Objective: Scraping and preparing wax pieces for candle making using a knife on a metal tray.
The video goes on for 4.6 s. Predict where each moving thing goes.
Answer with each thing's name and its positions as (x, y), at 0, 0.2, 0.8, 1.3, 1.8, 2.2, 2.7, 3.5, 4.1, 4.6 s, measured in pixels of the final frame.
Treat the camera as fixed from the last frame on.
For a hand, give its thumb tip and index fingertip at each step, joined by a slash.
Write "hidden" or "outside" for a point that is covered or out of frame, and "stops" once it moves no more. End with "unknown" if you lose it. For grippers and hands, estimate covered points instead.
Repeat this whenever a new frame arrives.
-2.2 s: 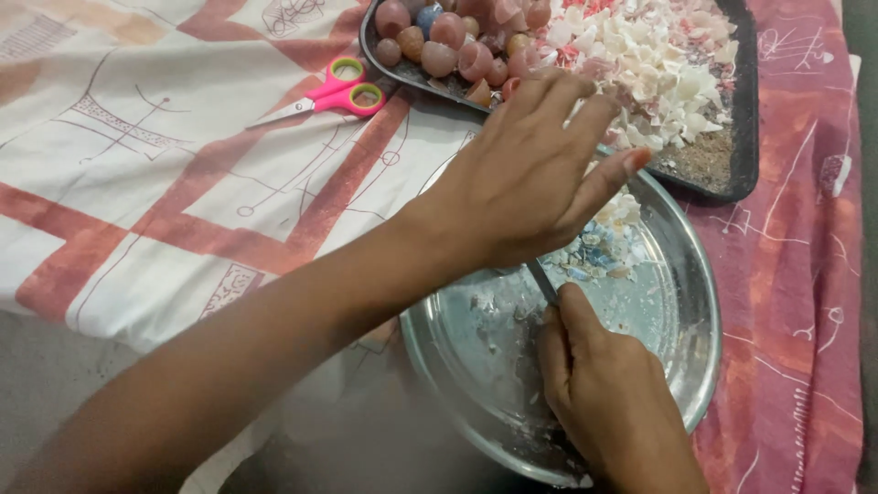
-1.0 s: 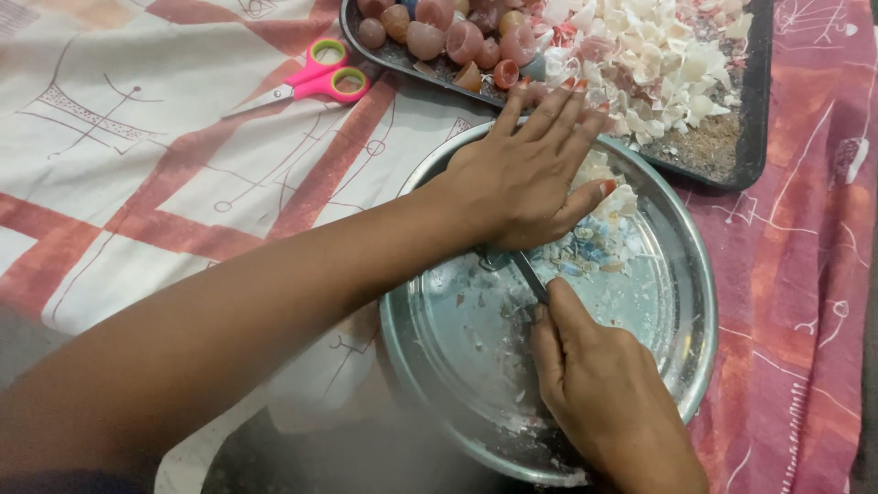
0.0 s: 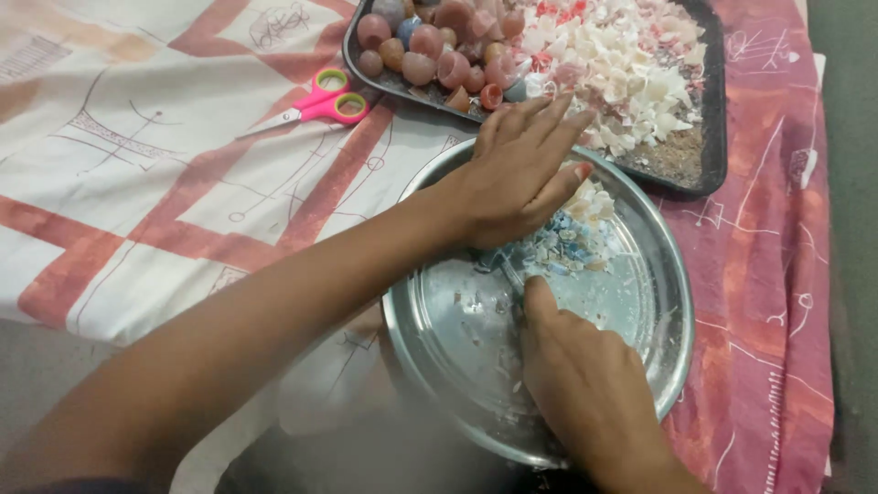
knife: (514, 279) (552, 266) (535, 269) (521, 273) (520, 274) (521, 283) (514, 280) (585, 263) (520, 184) (580, 169)
blue wax piece: (487, 261) (489, 259) (493, 256) (493, 257) (498, 261) (498, 261) (498, 261) (500, 245) (500, 237) (478, 197)
left hand: (576, 176)/(584, 113) (561, 203)/(551, 147) (499, 280)/(493, 247) (501, 276)/(493, 242) (590, 170)/(570, 119) (568, 184)/(563, 121) (560, 191)/(562, 121) (506, 265)/(500, 223) (483, 254)/(492, 213) (488, 211)/(486, 176)
right hand: (539, 328)/(545, 317) (549, 300)/(569, 307) (549, 323)/(561, 320) (525, 317)/(543, 297) (523, 316)/(542, 301) (526, 327)/(541, 302) (527, 323)/(543, 307) (594, 313)/(599, 330) (499, 266)/(528, 218) (546, 254)/(554, 219)

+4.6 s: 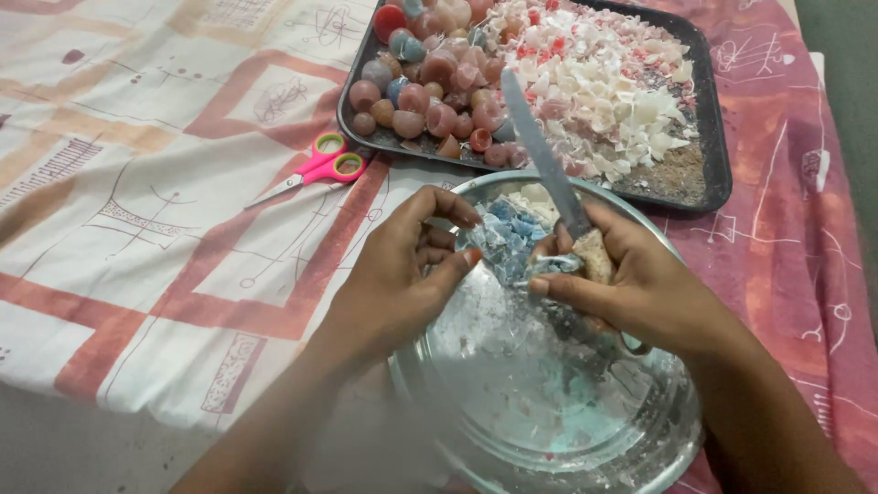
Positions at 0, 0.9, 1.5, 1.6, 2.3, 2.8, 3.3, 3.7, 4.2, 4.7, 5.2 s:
knife: (565, 203) (579, 198) (538, 314) (534, 320) (535, 322) (530, 315) (531, 317) (524, 322) (522, 320) (538, 307) (551, 288)
blue wax piece: (469, 243) (493, 293) hidden hidden hidden hidden hidden hidden hidden (483, 311) hidden
left hand: (478, 256)/(472, 223) (497, 313)/(482, 300) (487, 297)/(466, 310) (484, 296)/(464, 307) (496, 312)/(465, 308) (498, 308)/(471, 303) (575, 215)/(546, 165) (566, 226)/(549, 164) (554, 236)/(553, 177) (500, 168)/(519, 129) (431, 147)/(481, 124)
right hand: (543, 290)/(548, 253) (539, 255)/(553, 233) (569, 360)/(579, 336) (562, 364)/(571, 347) (568, 364)/(571, 335) (561, 359)/(566, 333) (558, 362)/(562, 333) (559, 360)/(570, 347) (556, 360)/(556, 334) (562, 354)/(577, 334) (585, 316)/(588, 302)

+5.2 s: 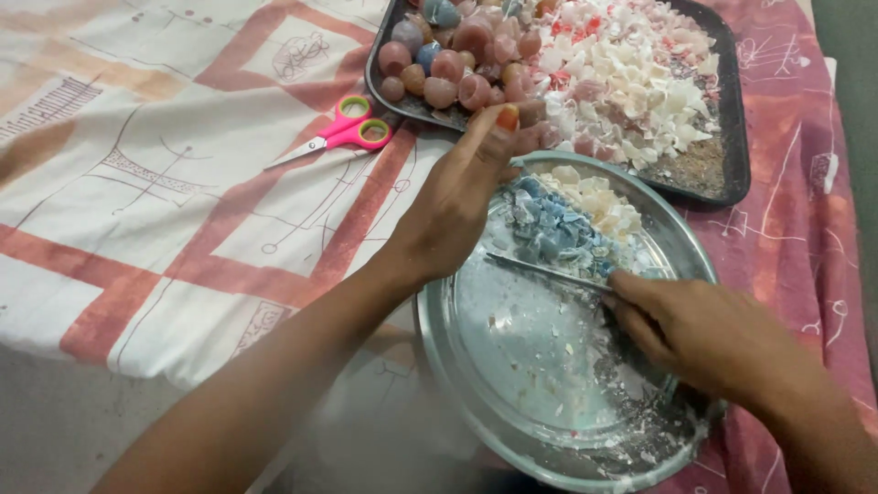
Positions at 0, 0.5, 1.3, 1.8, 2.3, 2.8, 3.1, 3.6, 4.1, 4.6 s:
knife: (583, 281) (578, 270) (553, 310) (555, 309) (562, 303) (571, 275) (569, 281) (571, 310) (566, 313) (572, 305)
rounded gray-blue wax piece: (547, 113) (547, 113) (547, 113) (552, 141) (558, 182) (536, 323) (529, 323) (557, 331) (561, 336) (565, 336)
left hand: (501, 126)/(537, 108) (468, 106)/(495, 82) (514, 127)/(503, 99) (547, 96)/(542, 91) (578, 204)/(562, 175) (537, 356)/(554, 318) (541, 354)/(537, 303) (530, 366)/(549, 323) (528, 354)/(549, 334) (568, 365)/(566, 330)
right hand: (619, 312)/(620, 297) (608, 309)/(623, 306) (569, 338)/(587, 326) (576, 339)/(588, 324) (581, 331)/(590, 320) (574, 310)/(595, 301) (577, 313)/(593, 302) (576, 372)/(553, 313) (579, 363)/(560, 329) (584, 360)/(575, 328)

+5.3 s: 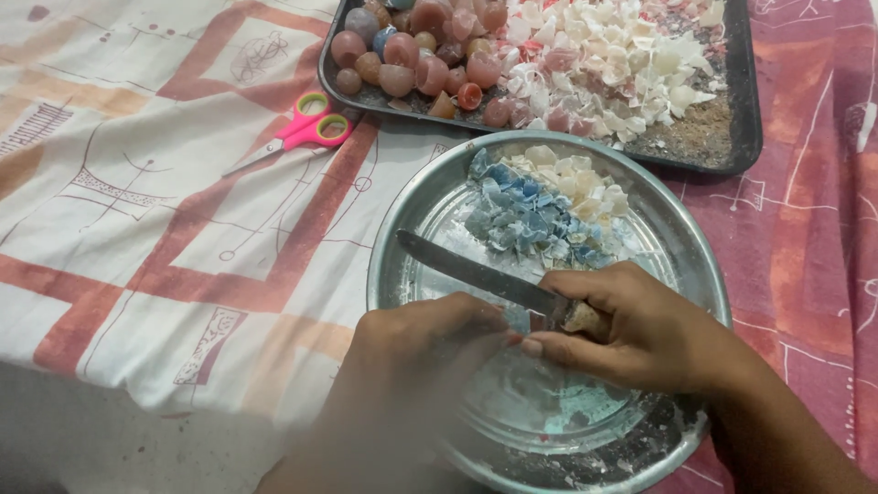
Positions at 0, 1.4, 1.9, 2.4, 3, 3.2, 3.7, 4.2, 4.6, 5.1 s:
knife: (530, 295) hidden (598, 291) (583, 276) (529, 281) (506, 306) (630, 345) (644, 299) (606, 297) (561, 302)
rounded gray-blue wax piece: (516, 320) (431, 274) (427, 282) (430, 281) (430, 272) (431, 275) (433, 276) (433, 278) (439, 287) (444, 299)
left hand: (481, 369)/(500, 341) (419, 299)/(406, 269) (413, 307)/(401, 281) (413, 306)/(401, 281) (413, 295)/(383, 253) (413, 295)/(377, 249) (415, 297)/(382, 252) (415, 297)/(388, 257) (422, 303)/(389, 257) (426, 316)/(402, 255)
right hand: (538, 353)/(532, 333) (648, 353)/(589, 307) (677, 336)/(612, 282) (646, 319)/(595, 263) (574, 330)/(539, 264) (557, 356)/(517, 292) (707, 381)/(646, 343) (705, 336)/(666, 305) (658, 336)/(623, 298) (618, 348)/(585, 303)

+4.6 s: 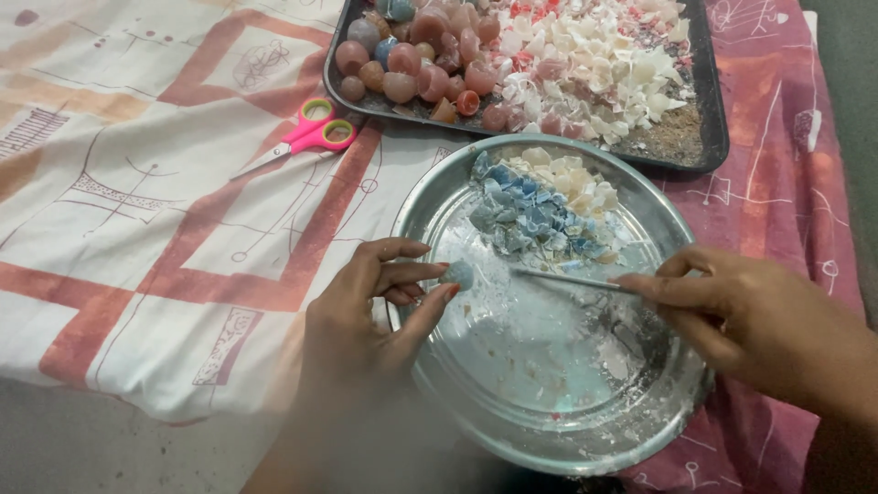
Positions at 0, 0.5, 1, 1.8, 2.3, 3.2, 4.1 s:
knife: (604, 284) (567, 289) (591, 281) (517, 303) (512, 298) (505, 292) (535, 287)
rounded gray-blue wax piece: (458, 276) (463, 287) (490, 305) stops
left hand: (447, 290)/(415, 247) (452, 301)/(429, 245) (494, 326)/(482, 281) (488, 312)/(472, 303) (570, 206)/(545, 148) (547, 214)/(537, 149) (499, 312)/(484, 294)
right hand: (653, 316)/(619, 284) (622, 327)/(589, 287) (609, 321)/(613, 272) (532, 335)/(541, 309) (532, 342)/(543, 315) (552, 336)/(534, 304) (560, 325)/(565, 306)

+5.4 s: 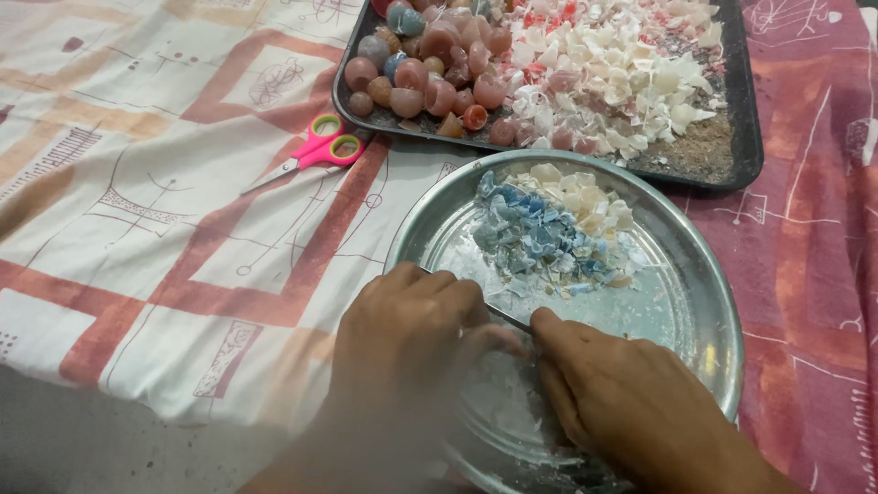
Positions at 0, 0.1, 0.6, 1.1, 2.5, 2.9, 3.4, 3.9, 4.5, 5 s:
knife: (513, 321) (515, 321) (518, 320) (508, 321) (526, 296) (525, 290) (519, 280) (548, 301) (529, 314) (548, 312)
rounded gray-blue wax piece: hidden hidden hidden hidden (499, 303) (487, 304) (472, 306) (475, 284) (480, 300) (485, 294)
left hand: (516, 341)/(465, 332) (530, 287)/(484, 282) (548, 219)/(513, 152) (539, 231)/(515, 160) (489, 320)/(495, 292) (479, 307)/(489, 270) (484, 319)/(479, 291) (479, 301)/(468, 272) (479, 313)/(477, 281) (479, 297)/(473, 281)
right hand: (543, 364)/(549, 345) (544, 366)/(551, 341) (551, 367)/(562, 350) (547, 356)/(543, 336) (532, 319)/(543, 303) (541, 316)/(551, 306) (533, 310)/(550, 309) (565, 342)/(580, 339) (551, 355)/(553, 336) (570, 357)/(566, 324)

